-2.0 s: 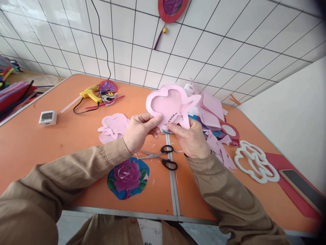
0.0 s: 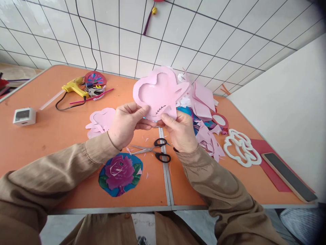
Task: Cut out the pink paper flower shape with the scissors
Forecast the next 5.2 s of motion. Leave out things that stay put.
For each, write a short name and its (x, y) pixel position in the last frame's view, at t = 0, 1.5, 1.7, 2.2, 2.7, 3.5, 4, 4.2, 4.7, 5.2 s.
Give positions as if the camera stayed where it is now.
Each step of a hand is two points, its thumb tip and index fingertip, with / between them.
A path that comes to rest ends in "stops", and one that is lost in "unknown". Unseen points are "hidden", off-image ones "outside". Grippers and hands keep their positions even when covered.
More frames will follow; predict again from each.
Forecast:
pink paper flower cutout: (158, 95) (158, 99) (158, 98) (159, 99) (158, 100) (148, 116) (146, 119) (147, 120) (149, 122) (152, 124)
black-handled scissors: (153, 149) (153, 149) (153, 149) (153, 149) (153, 149) (161, 148) (179, 158) (174, 160) (173, 158) (167, 159)
left hand: (154, 105)/(150, 112) (151, 106)/(153, 111) (149, 107)/(151, 113) (150, 107)/(153, 112) (149, 108)/(152, 113) (139, 130)/(141, 134) (140, 131)/(142, 138) (143, 131)/(142, 139) (144, 133)/(142, 143) (146, 135)/(146, 144)
right hand: (159, 113)/(160, 118) (160, 116)/(160, 119) (159, 115)/(161, 120) (160, 115)/(160, 118) (164, 116)/(161, 121) (172, 153)/(161, 144) (186, 175)/(169, 159) (178, 174)/(166, 163) (171, 170)/(167, 160) (167, 169)/(162, 157)

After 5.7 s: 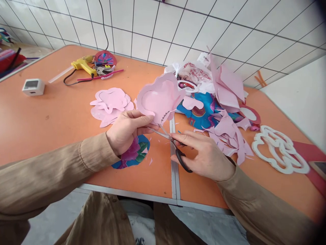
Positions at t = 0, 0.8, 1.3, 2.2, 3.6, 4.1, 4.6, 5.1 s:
pink paper flower cutout: (160, 99) (174, 105) (177, 106) (178, 105) (171, 103) (168, 101) stops
left hand: (155, 117)/(154, 121) (166, 126)/(158, 123) (168, 129)/(158, 123) (165, 127)/(158, 126) (166, 128)/(154, 127) (166, 129)/(157, 128) (165, 128)/(157, 128) (163, 128)/(154, 127)
right hand: (171, 152)/(166, 136) (171, 149)/(166, 133) (171, 147)/(168, 132) (172, 146)/(168, 131) (177, 143)/(168, 132) (173, 143)/(168, 133) (169, 146)/(166, 133) (169, 147)/(164, 134)

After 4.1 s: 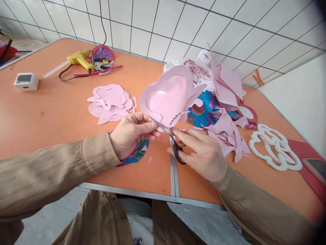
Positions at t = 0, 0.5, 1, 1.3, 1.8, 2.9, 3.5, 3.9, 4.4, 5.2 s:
pink paper flower cutout: (168, 97) (166, 97) (167, 99) (166, 99) (165, 99) (165, 100) (159, 98) (156, 97) (165, 97) (166, 102)
black-handled scissors: (172, 135) (172, 136) (171, 137) (170, 137) (172, 137) (177, 142) (181, 143) (188, 149) (232, 106) (185, 131)
left hand: (166, 126)/(157, 126) (165, 125)/(157, 126) (162, 125)/(153, 124) (160, 125)/(155, 123) (165, 130)/(159, 125) (162, 125)/(155, 123) (158, 121)/(153, 120) (157, 117)/(149, 118) (164, 121)/(153, 122) (162, 123)/(153, 121)
right hand: (172, 141)/(168, 130) (169, 143)/(165, 130) (168, 145)/(164, 132) (168, 144)/(164, 131) (172, 145)/(166, 132) (172, 152)/(171, 149) (171, 155)/(172, 152) (176, 155)/(174, 151) (245, 118)/(207, 111) (174, 123)/(175, 119)

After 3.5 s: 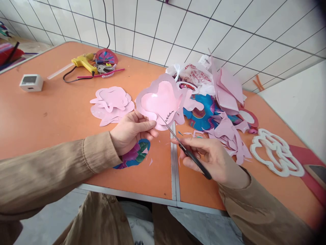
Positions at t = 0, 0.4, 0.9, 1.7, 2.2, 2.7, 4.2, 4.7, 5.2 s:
pink paper flower cutout: (161, 101) (158, 101) (167, 100) (169, 105) (155, 86) (154, 84) (163, 96) (161, 99) (158, 101)
black-handled scissors: (182, 146) (189, 152) (233, 110) (186, 134) (178, 148) (179, 144) (173, 145) (169, 144) (170, 143)
left hand: (160, 124)/(155, 123) (159, 119)/(151, 120) (166, 124)/(155, 124) (164, 126)/(155, 124) (153, 112)/(148, 113) (155, 112)/(146, 113) (160, 121)/(154, 123) (154, 123)/(154, 124) (152, 119)/(154, 121)
right hand: (173, 158)/(173, 155) (177, 159)/(175, 154) (246, 123)/(208, 115) (175, 126)/(176, 122) (183, 162)/(166, 149) (182, 158)/(166, 145) (167, 155)/(162, 143) (165, 157)/(160, 150) (168, 155)/(159, 146)

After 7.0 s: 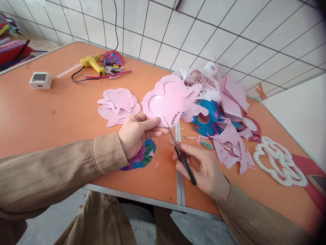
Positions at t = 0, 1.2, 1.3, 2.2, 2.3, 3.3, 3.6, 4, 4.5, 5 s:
pink paper flower cutout: (168, 101) (178, 102) (178, 102) (173, 102) stops
black-handled scissors: (177, 148) (176, 144) (176, 144) (175, 143) (175, 143) (171, 142) stops
left hand: (159, 119)/(160, 123) (171, 125)/(167, 131) (170, 125)/(167, 132) (163, 124)/(167, 130) (163, 125)/(167, 130) (162, 126)/(164, 130) (162, 125)/(163, 129) stops
right hand: (172, 160)/(166, 146) (170, 152)/(170, 133) (170, 152)/(170, 133) (169, 151)/(170, 132) (168, 150)/(168, 132) (164, 153)/(162, 133) (163, 153)/(162, 132) (164, 153)/(162, 134) (166, 153)/(161, 138) (166, 152)/(161, 137)

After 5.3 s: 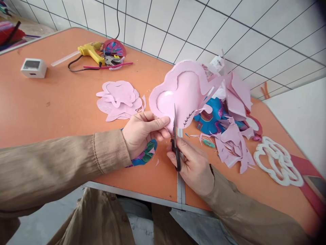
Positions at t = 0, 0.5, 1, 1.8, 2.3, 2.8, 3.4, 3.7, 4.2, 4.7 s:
pink paper flower cutout: (180, 94) (187, 96) (189, 101) (187, 109) (193, 114) (201, 121) (195, 119) (193, 119) stops
black-handled scissors: (175, 137) (176, 139) (178, 141) (180, 144) (184, 147) (189, 152) (188, 153) (189, 154) (189, 153) (189, 151)
left hand: (174, 119)/(167, 129) (171, 117)/(160, 128) (172, 119)/(161, 128) (170, 122)/(164, 127) (171, 124)/(166, 128) (172, 129)/(166, 133) stops
right hand: (168, 150)/(162, 135) (169, 152)/(162, 137) (170, 156)/(166, 151) (177, 159)/(181, 165) (180, 160)/(176, 159) (186, 164)/(188, 167) (188, 174)/(178, 166) (189, 176)/(172, 160) (189, 169)/(181, 167) (186, 166)/(188, 170)

